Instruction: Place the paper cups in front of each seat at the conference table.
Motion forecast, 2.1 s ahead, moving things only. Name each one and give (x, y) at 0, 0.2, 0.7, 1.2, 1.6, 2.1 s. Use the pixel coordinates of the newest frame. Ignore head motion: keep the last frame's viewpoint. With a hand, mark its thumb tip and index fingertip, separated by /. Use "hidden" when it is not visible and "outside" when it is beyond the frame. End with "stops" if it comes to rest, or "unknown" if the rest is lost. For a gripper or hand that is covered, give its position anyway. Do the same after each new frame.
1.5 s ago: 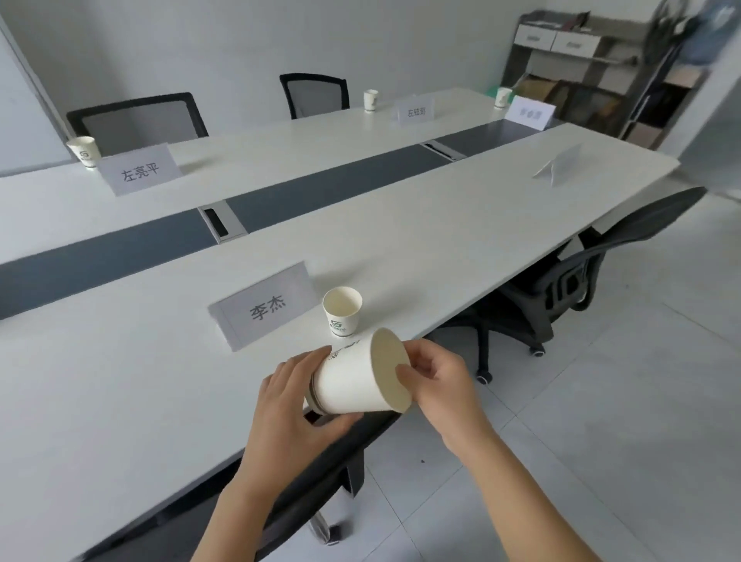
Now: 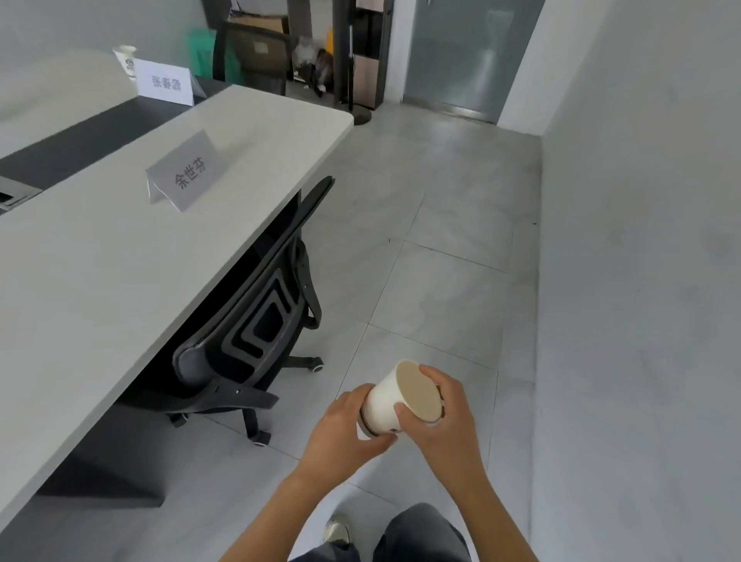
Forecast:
white paper cup: (399, 400) (412, 340) (449, 221) (367, 139) (314, 145) (274, 128)
left hand: (398, 430)/(381, 382) (405, 370)/(388, 336) (437, 235)/(408, 227) (287, 136)/(269, 126) (240, 190)/(217, 187) (247, 213)/(217, 212)
right hand: (393, 410)/(418, 366) (408, 340)/(423, 308) (444, 226)/(453, 202) (365, 144)/(370, 124) (312, 147)/(313, 130) (274, 136)/(269, 119)

